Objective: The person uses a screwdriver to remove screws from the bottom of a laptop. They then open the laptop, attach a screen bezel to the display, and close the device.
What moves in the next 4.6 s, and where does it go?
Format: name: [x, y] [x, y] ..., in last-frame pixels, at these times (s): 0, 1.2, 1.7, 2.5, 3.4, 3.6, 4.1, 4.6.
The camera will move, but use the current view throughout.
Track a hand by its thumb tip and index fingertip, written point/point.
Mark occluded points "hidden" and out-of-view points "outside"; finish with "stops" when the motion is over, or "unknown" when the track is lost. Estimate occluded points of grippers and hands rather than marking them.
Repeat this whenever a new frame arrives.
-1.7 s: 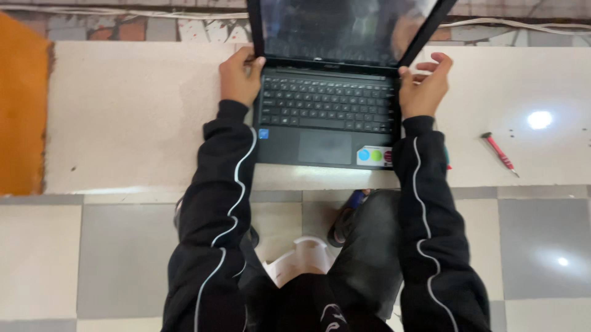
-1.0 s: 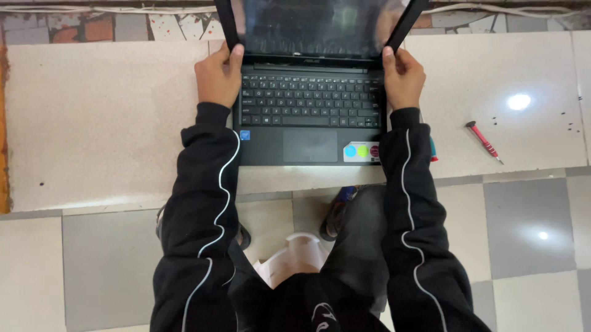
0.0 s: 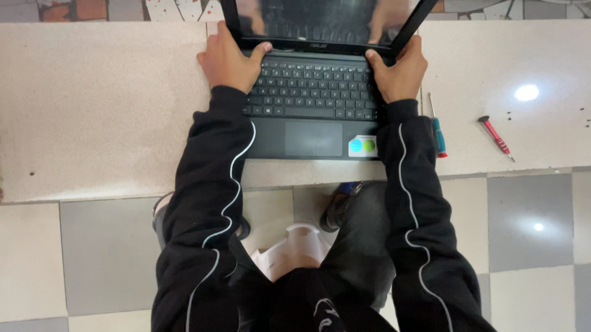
black screen bezel frame: [323, 21] [319, 40] [323, 28] [401, 27] [386, 36] [386, 34] [376, 34] [363, 33]
left hand: [270, 50]/[235, 39] [275, 44]/[242, 36] [244, 39]/[225, 24] [292, 60]/[294, 50] [289, 45]/[291, 44] [298, 52]/[295, 52] [300, 46]/[227, 8] [299, 47]/[232, 6]
right hand: [371, 57]/[398, 55] [363, 53]/[401, 39] [377, 53]/[408, 42] [437, 44]/[432, 50] [434, 38]/[433, 44] [434, 37]/[433, 43] [431, 37]/[431, 42] [429, 36]/[432, 37]

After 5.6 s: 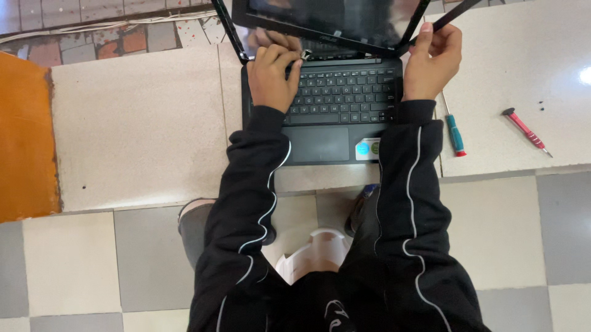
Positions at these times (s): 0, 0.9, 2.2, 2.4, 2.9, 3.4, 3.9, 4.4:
black ASUS laptop: [321, 81] [321, 85] [322, 88] [322, 88] [324, 86] [320, 89] stops
black screen bezel frame: [351, 18] [341, 27] [328, 32] [329, 32] [331, 32] [324, 37] [323, 40] [321, 43]
left hand: [301, 65]/[300, 63] [294, 64]/[301, 60] [279, 65]/[234, 44] [278, 65]/[228, 45] [264, 67]/[234, 47] [246, 55]/[240, 50] [247, 58]/[230, 51] [247, 59]/[239, 56]
right hand: [431, 30]/[432, 34] [429, 28]/[429, 33] [423, 26]/[433, 16] [424, 29]/[430, 16] [422, 29]/[431, 16] [419, 28]/[432, 12] [412, 34]/[420, 29] [404, 42]/[417, 32]

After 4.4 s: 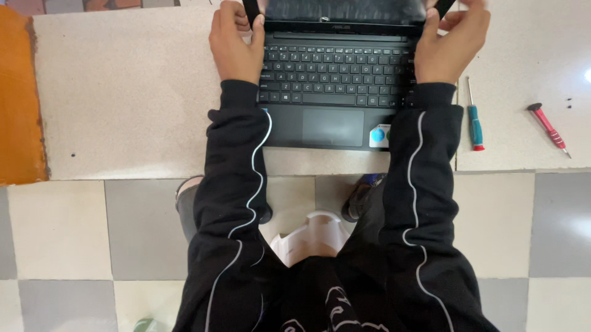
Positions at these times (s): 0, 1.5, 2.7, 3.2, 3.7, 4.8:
black ASUS laptop: [336, 72] [339, 63] [344, 58] [342, 59] [340, 52] [346, 49]
black screen bezel frame: [344, 13] [347, 3] outside outside outside outside
left hand: [258, 24]/[249, 21] [289, 21]/[255, 15] [327, 28]/[237, 12] [327, 25]/[237, 11] [285, 25]/[243, 7] [338, 35]/[235, 10]
right hand: [435, 19]/[452, 8] [403, 25]/outside [390, 25]/[436, 12] [388, 23]/[436, 11] [405, 30]/[428, 7] [376, 35]/[439, 18]

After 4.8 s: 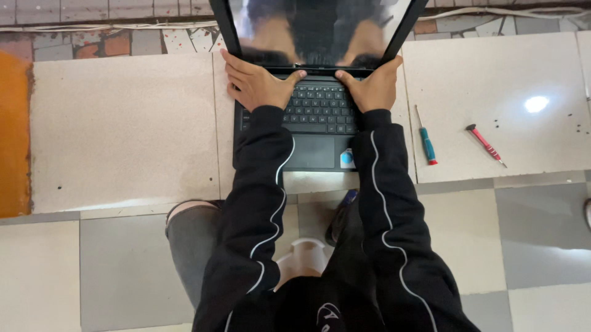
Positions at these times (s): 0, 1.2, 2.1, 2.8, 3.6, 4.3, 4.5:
black ASUS laptop: [316, 88] [309, 94] [308, 94] [311, 109] [309, 98] [306, 102] [301, 100]
black screen bezel frame: [319, 33] [316, 42] [314, 41] [318, 69] [315, 51] [312, 66] [307, 55]
left hand: [308, 77]/[222, 58] [255, 58]/[245, 58] [248, 71]/[246, 51] [231, 77]/[235, 60] [268, 70]/[224, 59] [231, 73]/[238, 69] [228, 71]/[231, 67]
right hand: [339, 77]/[386, 64] [370, 67]/[378, 69] [372, 77]/[375, 71] [384, 80]/[387, 69] [352, 80]/[391, 62] [388, 68]/[387, 64] [395, 67]/[391, 67]

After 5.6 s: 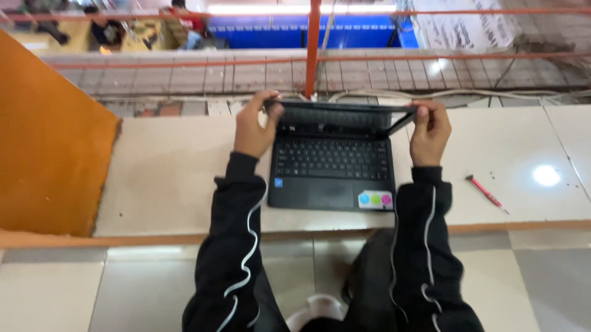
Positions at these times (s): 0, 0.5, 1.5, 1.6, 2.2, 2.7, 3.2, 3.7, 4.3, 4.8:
black ASUS laptop: [332, 153] [346, 157] [342, 162] [340, 164] [337, 159] [336, 160] [337, 157] [337, 154] [333, 155] [332, 157]
black screen bezel frame: [338, 118] [351, 121] [347, 124] [345, 127] [341, 124] [341, 124] [345, 121] [342, 119] [338, 119] [338, 120]
left hand: [283, 111]/[281, 100] [337, 114]/[333, 109] [344, 115]/[342, 111] [342, 119]/[342, 111] [335, 116]/[338, 112] [338, 112]/[336, 115] [330, 107]/[323, 101] [278, 102]/[282, 108] [283, 136]/[280, 130] [281, 137]/[278, 131]
right hand: [422, 109]/[415, 106] [370, 114]/[373, 109] [361, 115]/[364, 111] [360, 119]/[361, 112] [351, 115]/[353, 114] [349, 112]/[354, 113] [376, 110]/[381, 101] [424, 109]/[416, 110] [385, 138]/[390, 134] [387, 141]/[391, 138]

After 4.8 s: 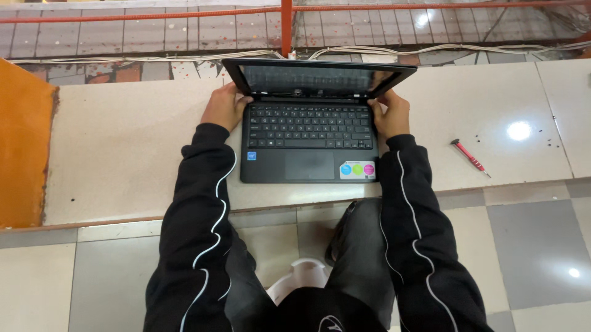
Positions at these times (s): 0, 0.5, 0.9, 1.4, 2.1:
black ASUS laptop: [310, 123] [310, 128] [312, 124] [311, 129] [311, 141]
left hand: [252, 101]/[248, 94] [246, 97]/[245, 95] [226, 81]/[233, 82] [242, 80]/[246, 78] [256, 188]/[257, 184]
right hand: [370, 103]/[375, 99] [372, 103]/[374, 103] [407, 83]/[405, 79] [415, 80]/[406, 75] [377, 186]/[371, 179]

